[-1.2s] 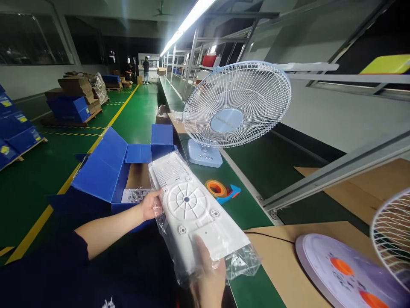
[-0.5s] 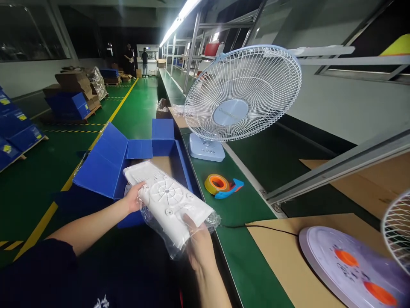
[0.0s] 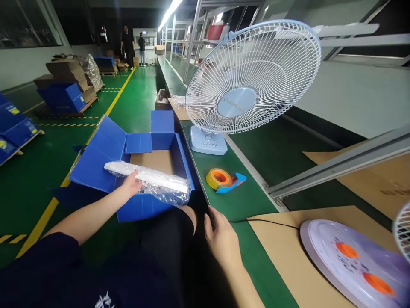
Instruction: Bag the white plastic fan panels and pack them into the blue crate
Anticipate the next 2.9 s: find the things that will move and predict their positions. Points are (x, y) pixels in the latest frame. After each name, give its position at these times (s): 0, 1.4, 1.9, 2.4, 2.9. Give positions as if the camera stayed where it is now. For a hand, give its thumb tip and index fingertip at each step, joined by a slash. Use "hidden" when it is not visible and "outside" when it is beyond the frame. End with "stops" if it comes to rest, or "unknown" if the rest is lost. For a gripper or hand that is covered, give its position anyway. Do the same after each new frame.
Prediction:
white plastic fan panel in clear bag: (147, 181) (154, 156) (156, 158) stops
left hand: (137, 170)/(140, 171) (151, 157)/(154, 156) unknown
right hand: (206, 215)/(208, 206) (215, 219)/(211, 209) stops

